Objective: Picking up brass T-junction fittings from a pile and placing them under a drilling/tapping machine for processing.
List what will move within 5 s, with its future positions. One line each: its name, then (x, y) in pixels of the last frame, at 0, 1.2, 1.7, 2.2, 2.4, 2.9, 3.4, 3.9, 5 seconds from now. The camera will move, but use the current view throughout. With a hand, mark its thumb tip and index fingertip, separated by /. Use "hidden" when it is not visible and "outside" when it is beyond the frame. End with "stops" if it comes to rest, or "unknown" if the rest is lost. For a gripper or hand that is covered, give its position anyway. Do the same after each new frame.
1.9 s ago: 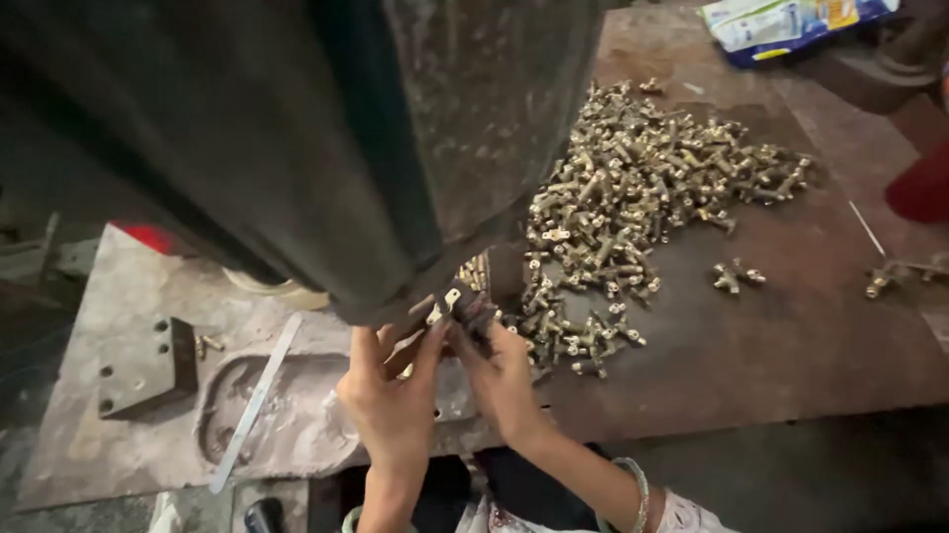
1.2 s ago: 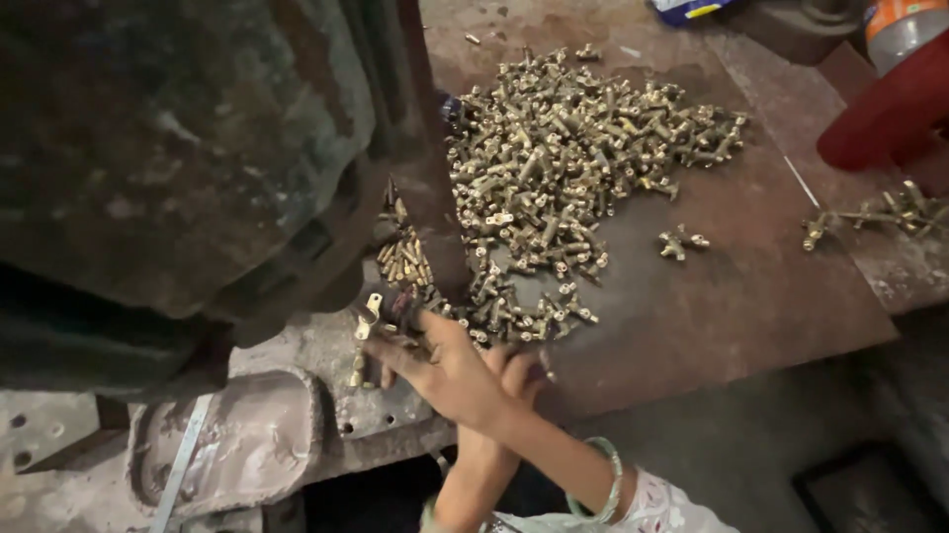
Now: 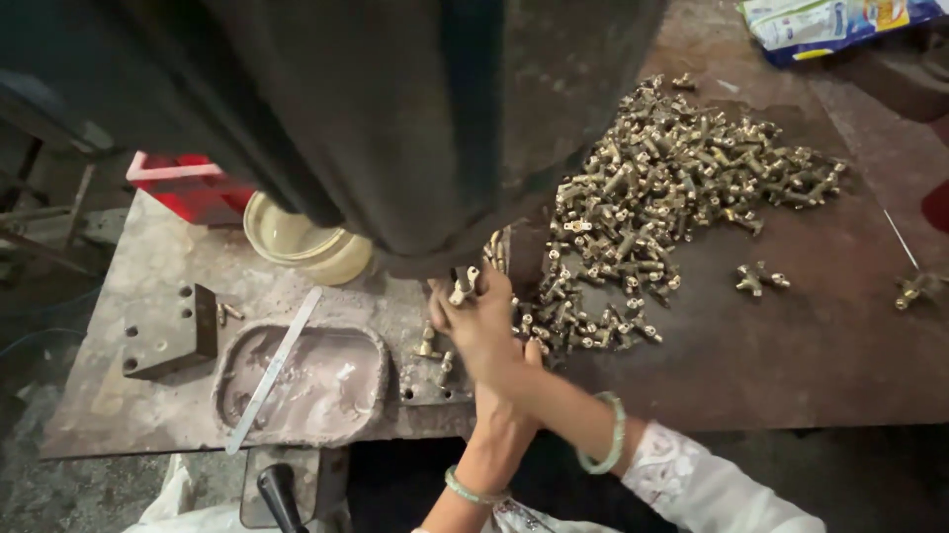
flat steel strip: (274, 369) (274, 369) (274, 369) (274, 369) (274, 369) (274, 369) (274, 369) (274, 369) (215, 400)
dark rag: (449, 284) (430, 257) (427, 264) (431, 265) (427, 266) (430, 264) (457, 286) (510, 417) (425, 369)
brass T-fitting: (464, 286) (469, 275) (465, 278) (467, 279) (464, 277) (477, 292) (482, 300) hidden hidden
yellow brass valve body: (427, 343) (427, 343) (427, 343) (427, 343) (421, 334) (434, 369) (428, 363) (416, 351) (416, 351)
small brass pin: hidden (363, 388) (425, 394) hidden hidden hidden hidden hidden hidden
left hand: (535, 374)/(529, 365) (347, 399)/(347, 387) (424, 411)/(417, 400) (441, 394)/(430, 389) (417, 350)/(409, 336) (428, 381)/(413, 352) (448, 335)/(451, 304) (444, 472)/(448, 464) (221, 415)/(236, 375)
right hand: (432, 280)/(439, 283) (426, 262)/(449, 301) (423, 268)/(444, 303) (423, 272)/(451, 308) (420, 266)/(449, 316) (435, 276)/(433, 291) (466, 302)/(468, 303) (534, 440)/(527, 419) (397, 434)/(429, 390)

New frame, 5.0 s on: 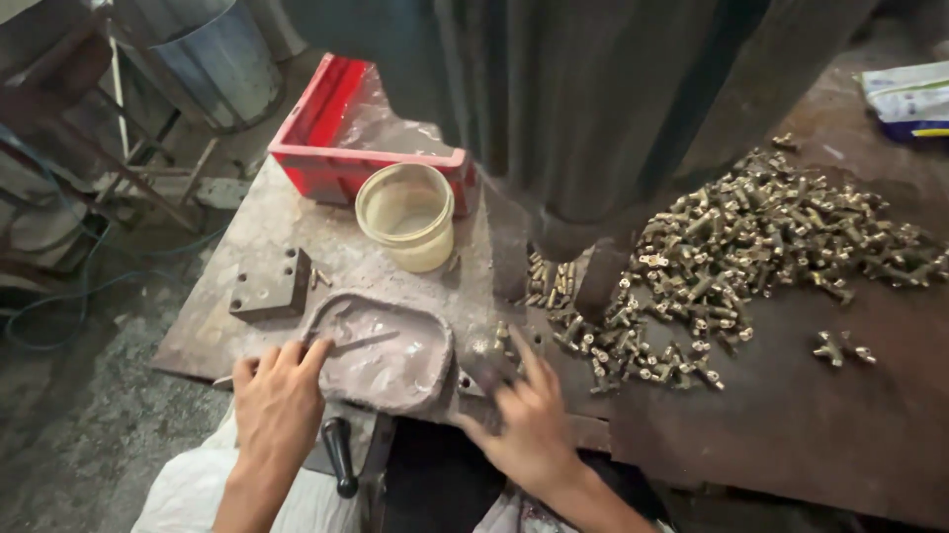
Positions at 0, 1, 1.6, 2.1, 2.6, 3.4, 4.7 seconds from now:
flat steel strip: (308, 358) (330, 339) (324, 404) (346, 363) (338, 348) (328, 387) (324, 431)
dark rag: (492, 370) (465, 348) stops
left hand: (309, 373)/(327, 340) (334, 357)/(363, 331) (317, 418)/(357, 382) (352, 391)/(381, 347) (346, 365)/(373, 335) (317, 405)/(359, 375) (320, 467)/(346, 413)
right hand: (458, 425)/(493, 391) (408, 414)/(465, 355) stops

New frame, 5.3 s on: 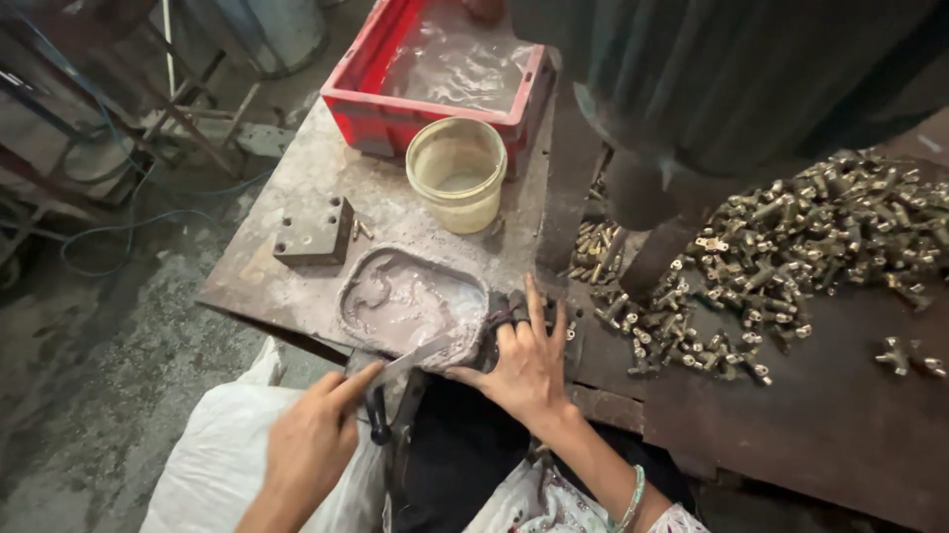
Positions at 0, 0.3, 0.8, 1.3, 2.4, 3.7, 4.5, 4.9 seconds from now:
flat steel strip: (378, 379) (333, 415) (360, 387) (374, 298) stops
dark rag: (507, 311) (506, 313) (506, 309) (506, 323) (620, 304) (646, 281) (628, 271) (619, 262)
brass T-fitting: hidden hidden hidden hidden (596, 299) (612, 265) (601, 274) (594, 267)
brass T-fitting: hidden hidden hidden hidden hidden (746, 315) (603, 340) (557, 332)
small brass pin: hidden hidden hidden hidden hidden hidden (620, 357) (569, 351)
left hand: (351, 407)/(376, 359) (309, 429)/(327, 410) (339, 430)/(371, 372) (358, 342)/(384, 287) (607, 315)/(602, 283) (714, 329)/(715, 309) (558, 385)/(590, 349) (612, 366)/(605, 355)
right hand: (447, 375)/(509, 334) (447, 377)/(507, 334) (447, 374)/(506, 335) (457, 383)/(509, 348) (601, 326)/(596, 303) (617, 292)/(603, 288) (618, 294)/(600, 276) (608, 286)/(588, 280)

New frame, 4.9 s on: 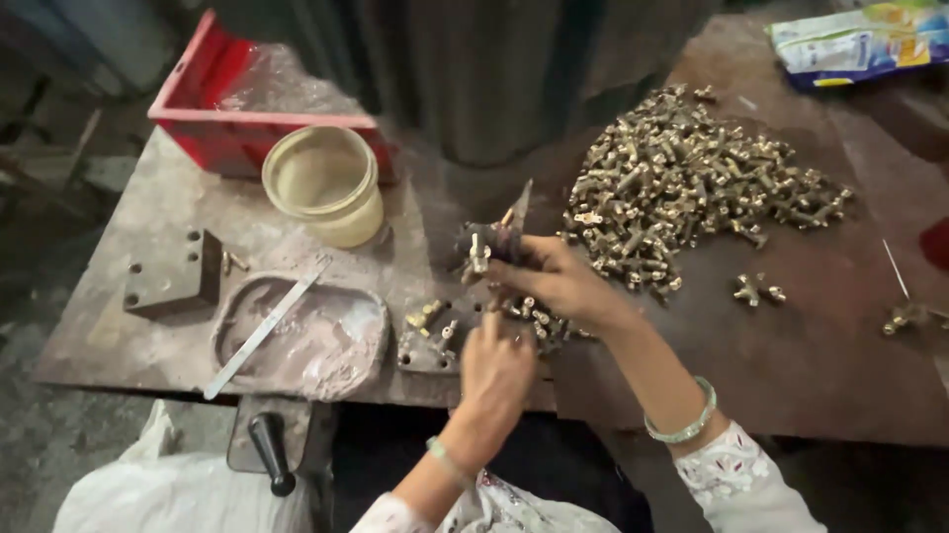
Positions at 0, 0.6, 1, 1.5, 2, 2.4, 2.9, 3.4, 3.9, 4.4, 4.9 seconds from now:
dark rag: (498, 246) (515, 254) (509, 249) (509, 251) (509, 250) (519, 253) (512, 253) (515, 270) (528, 410) (495, 299) (520, 265)
brass T-fitting: (446, 338) (446, 338) (446, 338) (446, 338) (446, 338) (446, 338) (446, 338) (446, 338) (446, 338) (460, 299) (481, 278)
yellow brass valve body: (424, 317) (424, 317) (424, 317) (424, 317) (424, 317) (451, 304) (447, 355) (442, 335) (437, 316) stops
small brass pin: (471, 341) (405, 347) (363, 351) (433, 359) hidden hidden hidden hidden hidden hidden hidden
left hand: (520, 346)/(512, 337) (348, 363)/(352, 346) (355, 352)/(348, 339) (427, 379)/(420, 364) (443, 358)/(430, 350) (434, 327)/(437, 298) (440, 361)/(427, 329) (456, 289)/(466, 248) (459, 444)/(463, 430) (467, 324)/(454, 289) (445, 288)/(447, 280)
right hand: (491, 271)/(474, 268) (495, 268)/(484, 261) (489, 265)/(476, 261) (489, 271)/(477, 265) (491, 268)/(481, 263) (495, 269)/(485, 265) (491, 274)/(480, 275) (496, 287)/(486, 287) (532, 441)/(529, 410) (489, 323)/(478, 297) (497, 276)/(487, 270)

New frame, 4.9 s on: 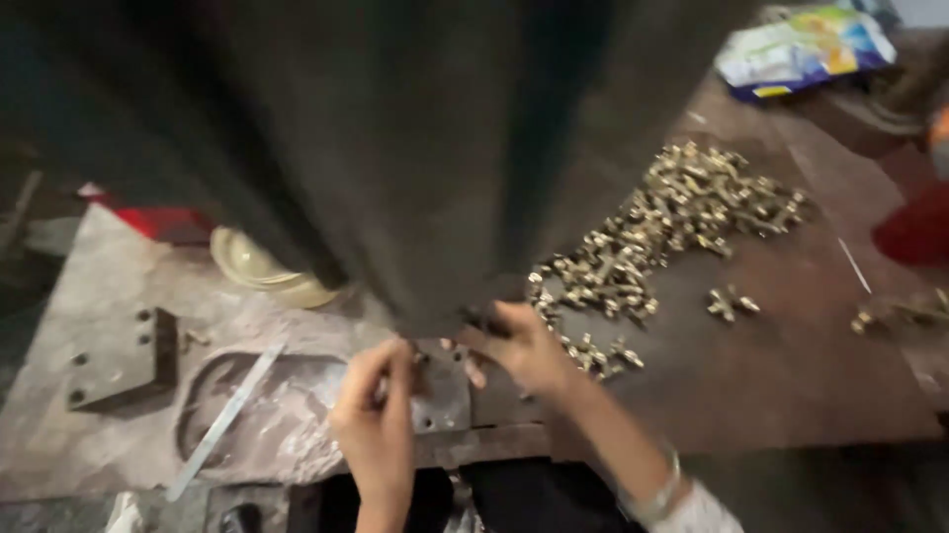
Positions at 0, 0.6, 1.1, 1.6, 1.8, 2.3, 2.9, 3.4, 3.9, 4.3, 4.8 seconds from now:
dark rag: (483, 321) (488, 322) (470, 306) (483, 308) (476, 312) (474, 314) (471, 313) (464, 314) (468, 323) stops
brass T-fitting: (443, 348) (467, 319) (452, 325) (457, 328) (448, 330) (433, 328) (428, 330) (423, 332) (429, 334) stops
brass T-fitting: hidden hidden (502, 430) (445, 413) (426, 407) stops
yellow brass valve body: (405, 375) (405, 375) (405, 375) (405, 375) (405, 375) (405, 375) (405, 375) (405, 375) (413, 370) (392, 406) (400, 417)
small brass pin: hidden hidden hidden (506, 398) (486, 403) (432, 417) (363, 435) (412, 422) hidden hidden hidden
left hand: (408, 358)/(409, 349) (568, 319)/(578, 302) (479, 445)/(476, 414) (440, 421)/(442, 386) (505, 418)/(513, 396) (310, 436)/(310, 422) (352, 455)/(351, 440) (413, 445)/(407, 431) (403, 385)/(384, 362) (394, 429)/(380, 406) (405, 437)/(381, 404)

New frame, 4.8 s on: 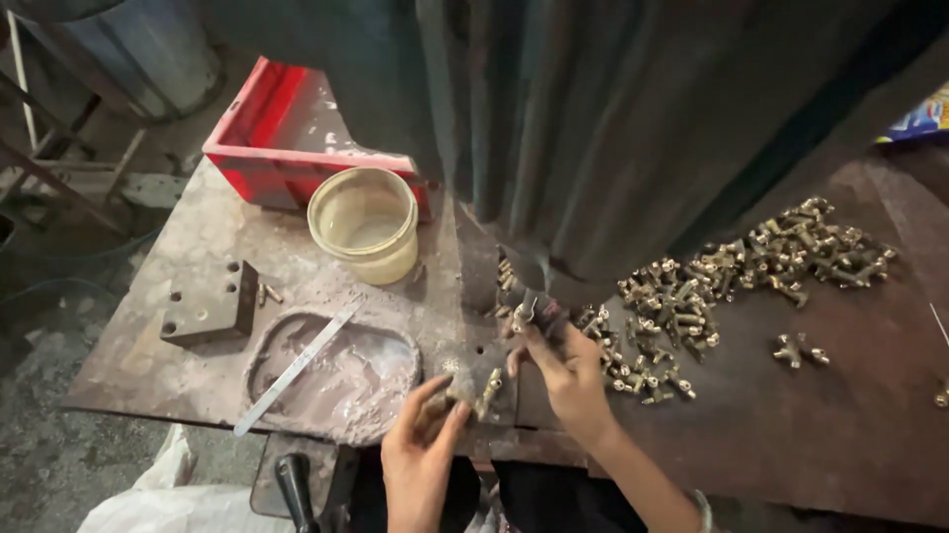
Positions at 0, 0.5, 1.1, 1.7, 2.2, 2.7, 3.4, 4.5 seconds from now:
dark rag: (547, 317) (540, 355) (514, 377) (542, 332) (545, 307) (554, 307) (552, 314) (548, 319)
brass T-fitting: (523, 312) (516, 358) (326, 105) hidden hidden hidden hidden hidden
brass T-fitting: (488, 392) (488, 392) (504, 356) (522, 315) (518, 323) (517, 313) (515, 327) (521, 306)
brass T-fitting: hidden hidden hidden hidden hidden hidden (532, 407) (477, 387)
yellow brass valve body: (452, 395) (456, 380) (460, 362) stops
left hand: (463, 412)/(443, 378) (463, 352)/(474, 319) (393, 327)/(384, 295) (522, 351)/(512, 316) (570, 415)/(573, 394) (624, 333)/(636, 327) (498, 454)/(525, 406) (379, 403)/(381, 390)
right hand: (527, 330)/(512, 323) (528, 374)/(519, 353) (530, 416)/(508, 396) (523, 347)/(511, 329) (525, 327)/(521, 326) (531, 332)/(521, 317) (532, 338)/(521, 331) (521, 332)/(509, 329)

